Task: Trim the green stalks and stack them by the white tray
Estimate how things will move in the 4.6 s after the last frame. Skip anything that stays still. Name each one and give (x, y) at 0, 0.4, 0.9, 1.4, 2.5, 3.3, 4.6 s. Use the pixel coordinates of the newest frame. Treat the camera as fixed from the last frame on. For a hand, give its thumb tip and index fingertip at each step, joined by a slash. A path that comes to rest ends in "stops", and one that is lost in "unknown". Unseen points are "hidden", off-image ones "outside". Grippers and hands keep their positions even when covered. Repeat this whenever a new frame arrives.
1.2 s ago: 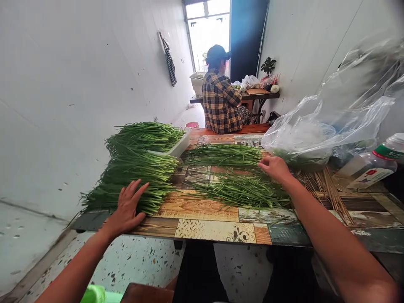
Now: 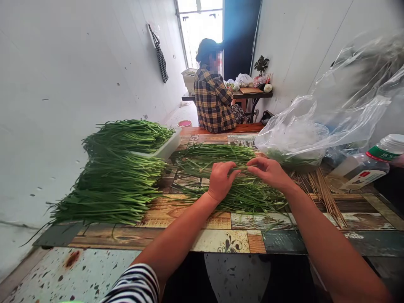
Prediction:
bunch of green stalks: (224, 173) (228, 175) (228, 173) (227, 175) (209, 168) (215, 172) (215, 167)
left hand: (240, 171)/(236, 165) (242, 173)/(240, 174) (240, 171)/(241, 170) (240, 172)/(242, 174) (229, 158)/(229, 163) (234, 171)/(234, 171) (225, 163)/(229, 161)
right hand: (246, 169)/(246, 169) (262, 163)/(264, 165) (248, 163)/(252, 169) (244, 168)/(246, 175) (248, 169)/(254, 178) (252, 169)/(253, 173) (250, 164)/(249, 166)

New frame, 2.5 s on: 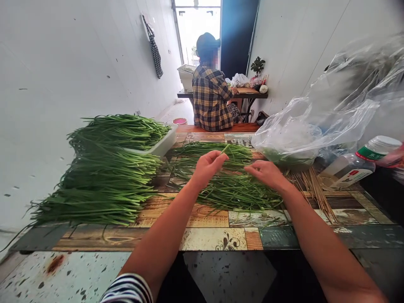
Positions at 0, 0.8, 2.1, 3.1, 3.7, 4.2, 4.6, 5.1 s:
bunch of green stalks: (207, 166) (212, 170) (213, 165) (211, 168) (210, 170) (216, 174) stops
left hand: (227, 156)/(227, 161) (231, 169)/(231, 169) (223, 161)/(227, 159) (229, 165)/(232, 163) (229, 167)/(230, 167) (238, 173)/(238, 172) (236, 173)/(233, 175) (235, 174)/(231, 176)
right hand: (245, 167)/(251, 176) (249, 167)/(250, 171) (247, 163)/(246, 164) (249, 160)/(249, 162) (249, 159)/(248, 163) (240, 169)/(240, 171) (251, 164)/(251, 168) (241, 168)/(239, 170)

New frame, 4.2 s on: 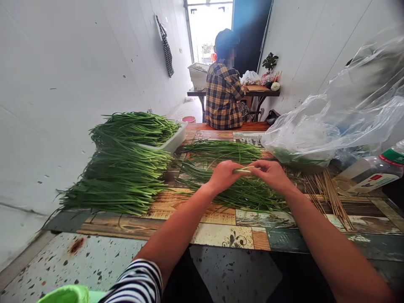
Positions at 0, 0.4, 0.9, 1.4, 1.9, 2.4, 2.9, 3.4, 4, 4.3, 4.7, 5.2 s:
bunch of green stalks: (223, 172) (224, 173) (224, 172) (223, 171) (220, 169) (222, 169) (220, 170) (222, 168) (219, 165) (210, 159) (222, 167) (223, 169)
left hand: (247, 172)/(246, 171) (244, 172)/(241, 174) (243, 173)/(239, 175) (242, 171)/(237, 174) (239, 166)/(238, 172) (241, 171)/(239, 173) (237, 170)/(236, 172) (238, 168)/(241, 168) (231, 157)/(233, 156) (218, 151)/(219, 146) (234, 166)/(241, 158) (239, 167)/(243, 169)
right hand: (249, 168)/(248, 170) (259, 164)/(259, 167) (249, 167)/(247, 169) (250, 164)/(249, 166) (251, 162)/(253, 172) (243, 170)/(244, 175) (250, 169)/(244, 163) (248, 165)/(248, 174) (262, 155)/(269, 168) (255, 164)/(254, 165) (252, 166)/(251, 166) (253, 162)/(250, 169)

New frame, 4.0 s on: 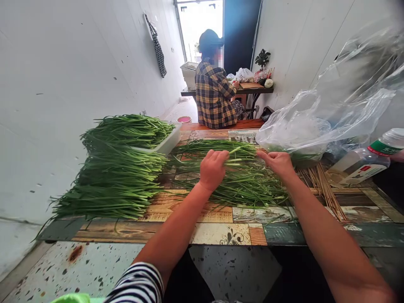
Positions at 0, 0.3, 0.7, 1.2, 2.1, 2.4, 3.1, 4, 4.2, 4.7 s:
bunch of green stalks: (215, 164) (205, 159) (218, 166) (219, 168) (217, 169) (220, 170) (216, 164) (219, 168) (217, 164) (213, 163)
left hand: (225, 156)/(227, 154) (212, 150)/(213, 145) (229, 164)/(236, 157) (235, 165)/(239, 167) (234, 169)/(236, 168) (232, 167)/(240, 165) (222, 163)/(229, 154) (225, 169)/(233, 163) (221, 165)/(228, 157) (222, 161)/(229, 154)
right hand: (256, 152)/(264, 165) (251, 161)/(250, 162) (247, 164)/(247, 164) (247, 159)/(245, 166) (246, 167)/(243, 160) (244, 162)/(241, 168) (252, 157)/(252, 159) (253, 153)/(256, 156) (253, 155)/(253, 157) (254, 170)/(256, 169)

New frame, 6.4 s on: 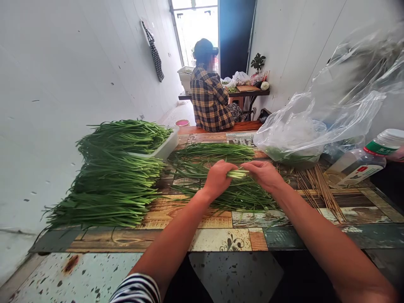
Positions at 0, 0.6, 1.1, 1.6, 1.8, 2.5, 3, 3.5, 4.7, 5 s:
bunch of green stalks: (220, 174) (204, 162) (200, 162) (213, 169) (215, 171) (217, 172) (216, 170) (217, 173) (222, 178) (221, 177)
left hand: (230, 173)/(237, 171) (210, 154)/(213, 150) (208, 151)/(209, 147) (229, 165)/(233, 162) (234, 168)/(236, 166) (236, 170)/(234, 174) (234, 168)/(232, 172) (234, 168)/(236, 163) (234, 172)/(236, 172) (235, 172)/(238, 171)
right hand: (244, 164)/(243, 166) (251, 157)/(250, 159) (253, 162)/(250, 162) (256, 168)/(254, 172) (253, 164)/(253, 169) (241, 171)/(240, 170) (251, 164)/(255, 166) (247, 164)/(247, 167) (243, 166)/(242, 173) (243, 168)/(242, 174)

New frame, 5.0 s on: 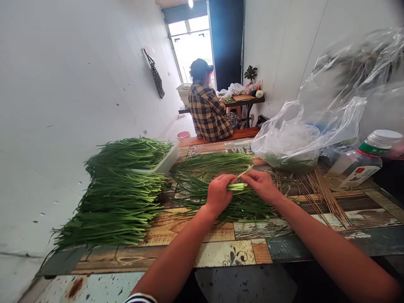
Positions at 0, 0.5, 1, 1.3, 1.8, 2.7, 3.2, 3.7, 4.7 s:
bunch of green stalks: (221, 187) (220, 186) (219, 186) (223, 189) (210, 179) (220, 184) (220, 185) (219, 184) (207, 177)
left hand: (234, 181)/(237, 180) (234, 180)/(237, 180) (226, 183)/(234, 180) (234, 187)/(238, 186) (217, 171)/(221, 165) (234, 181)/(240, 178) (236, 181)/(241, 178) (233, 180)/(237, 179) (220, 169)/(225, 161)
right hand: (242, 177)/(241, 182) (261, 162)/(258, 165) (254, 176)/(255, 177) (246, 180)/(255, 191) (249, 164)/(247, 166) (242, 178)/(241, 178) (242, 176)/(244, 177) (256, 161)/(264, 167) (240, 190)/(242, 192)

